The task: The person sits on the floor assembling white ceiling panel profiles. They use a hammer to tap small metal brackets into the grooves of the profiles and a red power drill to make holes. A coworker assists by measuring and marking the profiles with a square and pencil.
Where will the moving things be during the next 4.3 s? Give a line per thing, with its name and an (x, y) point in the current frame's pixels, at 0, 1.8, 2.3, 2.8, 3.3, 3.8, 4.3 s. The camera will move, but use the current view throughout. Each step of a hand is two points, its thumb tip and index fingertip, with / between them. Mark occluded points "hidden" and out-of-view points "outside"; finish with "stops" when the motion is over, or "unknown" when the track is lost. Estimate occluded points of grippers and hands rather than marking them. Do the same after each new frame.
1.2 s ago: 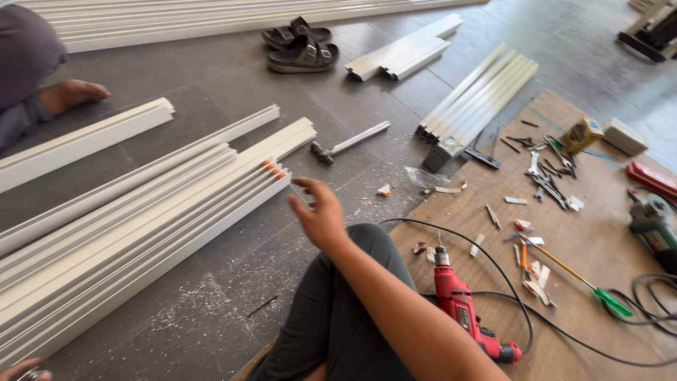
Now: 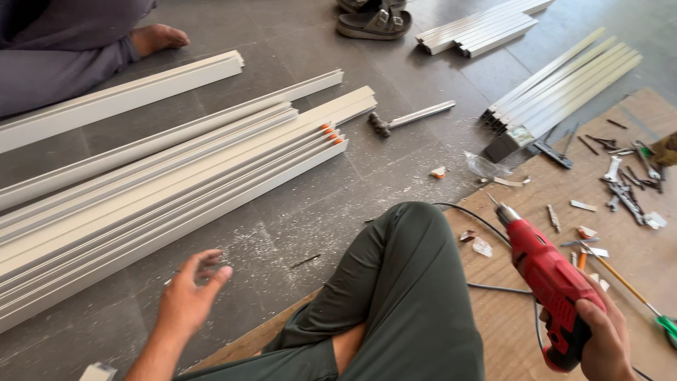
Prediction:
red power drill: (550, 280) (261, 337) (249, 310) (338, 309) (270, 338) stops
left hand: (230, 269)/(220, 252) (229, 278)/(228, 292) (214, 284)/(217, 296) (238, 274)/(238, 287) (232, 273)/(230, 288) stops
right hand: (569, 306)/(558, 278) (298, 378)/(274, 304) (293, 332)/(289, 319) (301, 330)/(295, 310) (317, 378)/(289, 304) outside/(293, 301) outside/(298, 301)

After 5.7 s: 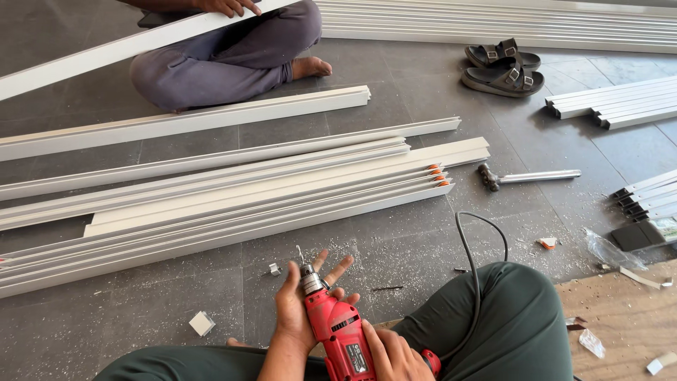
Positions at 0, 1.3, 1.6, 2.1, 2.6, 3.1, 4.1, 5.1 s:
red power drill: (341, 333) (465, 327) hidden hidden hidden hidden hidden hidden
small metal bracket: (274, 269) (274, 269) (274, 272) (274, 275) (280, 260) (321, 256) (339, 246) (340, 248)
left hand: (287, 260)/(327, 252) (433, 269)/(445, 270) (331, 263)/(307, 239) (282, 292)/(268, 264) (282, 269)/(280, 262) (317, 273)/(313, 262) (300, 269)/(295, 264) (298, 267)/(293, 263)
right hand: (371, 356)/(371, 319) (466, 361)/(477, 285) (571, 318)/(612, 301) (531, 242)/(558, 228) (366, 239)/(369, 221) (330, 265)/(330, 256) (346, 255)/(347, 247) (344, 256)/(344, 247)

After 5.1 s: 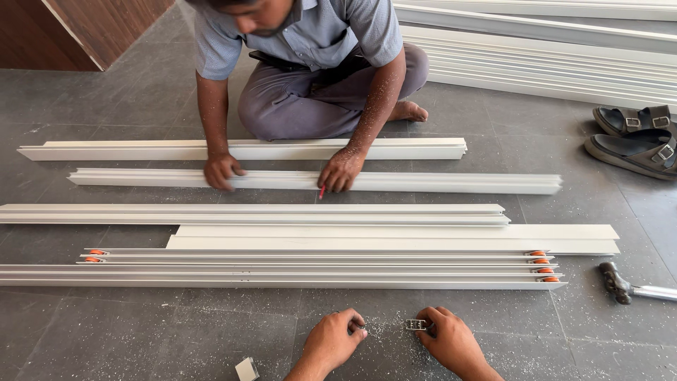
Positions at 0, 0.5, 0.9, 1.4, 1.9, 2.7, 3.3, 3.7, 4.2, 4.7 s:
small metal bracket: (416, 325) (419, 325) (418, 311) stops
left hand: (365, 335)/(360, 327) (365, 332)/(360, 326) (338, 279)/(335, 275) (303, 202)/(292, 183) (305, 196)/(292, 172) (311, 192)/(299, 176) (311, 192)/(300, 177) (310, 191)/(299, 176) (310, 192)/(299, 176) (304, 193)/(293, 178)
right hand: (418, 333)/(420, 322) (416, 336)/(420, 316) (425, 277)/(431, 265) (403, 192)/(414, 168) stops

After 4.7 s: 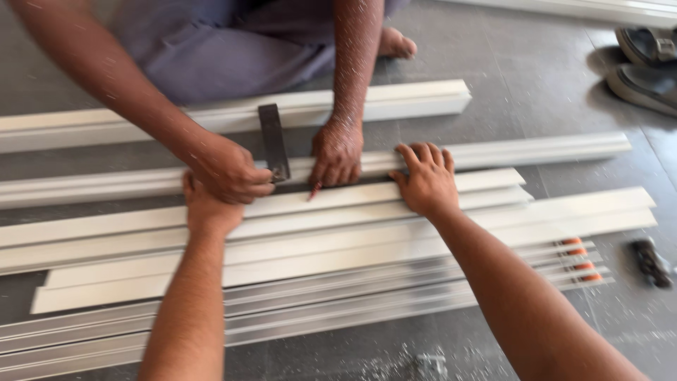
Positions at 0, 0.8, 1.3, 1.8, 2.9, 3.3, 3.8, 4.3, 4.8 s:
left hand: (249, 186)/(231, 165) (226, 197)/(191, 164) (228, 195)/(194, 163) (229, 194)/(197, 163) (229, 195)/(197, 164) (229, 196)/(197, 164) (229, 196)/(197, 165) (217, 195)/(189, 163) (220, 196)/(182, 161)

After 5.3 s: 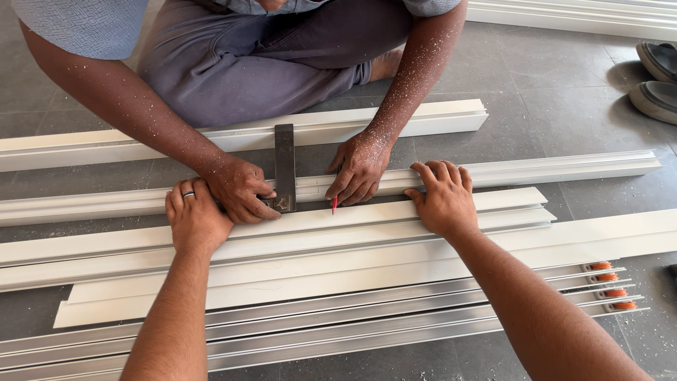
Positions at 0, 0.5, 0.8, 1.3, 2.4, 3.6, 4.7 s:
left hand: (234, 211)/(200, 178) (230, 209)/(200, 178) (229, 210)/(199, 178) (236, 209)/(201, 179) (260, 205)/(215, 179) (259, 203)/(219, 177) (249, 205)/(222, 178)

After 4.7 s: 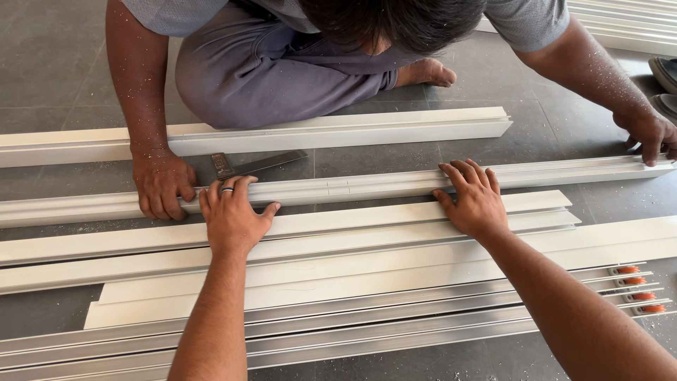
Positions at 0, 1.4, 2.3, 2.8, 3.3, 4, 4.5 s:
black metal try square: (259, 164) (259, 164) (289, 158) (312, 163) (322, 179) (336, 174) (337, 173)
red pencil: (436, 161) (436, 161) (436, 161) (436, 161) (421, 173) (414, 145) (391, 150)
left hand: (278, 209)/(251, 180) (251, 172)/(236, 160) (279, 168)/(274, 150) (314, 182)/(302, 164) (321, 228)/(319, 170) (348, 227)/(333, 170) (348, 226)/(334, 171)
right hand: (435, 193)/(444, 163) (432, 192)/(444, 164) (432, 191)/(441, 162) (428, 194)/(439, 162) (382, 198)/(386, 205) (376, 176)/(373, 162) (365, 195)/(366, 168)

